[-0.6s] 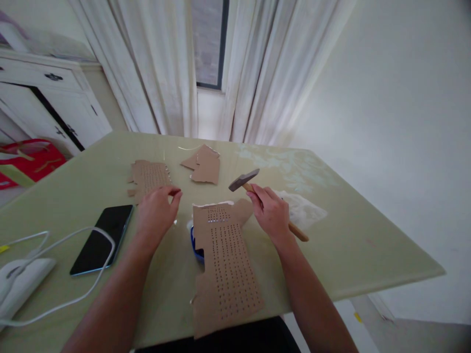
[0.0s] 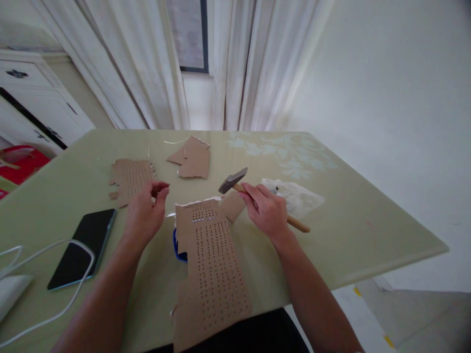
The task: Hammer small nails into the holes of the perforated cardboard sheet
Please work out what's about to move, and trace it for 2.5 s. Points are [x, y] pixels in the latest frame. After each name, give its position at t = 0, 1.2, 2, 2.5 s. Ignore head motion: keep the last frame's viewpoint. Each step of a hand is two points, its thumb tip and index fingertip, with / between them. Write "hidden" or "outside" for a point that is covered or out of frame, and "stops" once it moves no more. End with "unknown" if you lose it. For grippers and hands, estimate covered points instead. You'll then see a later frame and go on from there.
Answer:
hammer with wooden handle: [259, 199] [241, 210] [254, 200] [259, 196]
small metal nail: [167, 187] [197, 197] [191, 192] [219, 210]
left hand: [167, 190]/[166, 188] [194, 198]/[199, 198] [189, 194]/[189, 193] [218, 208]/[218, 208]
right hand: [241, 193]/[240, 186] [226, 213]/[223, 201] [244, 193]/[240, 188] [248, 189]/[245, 185]

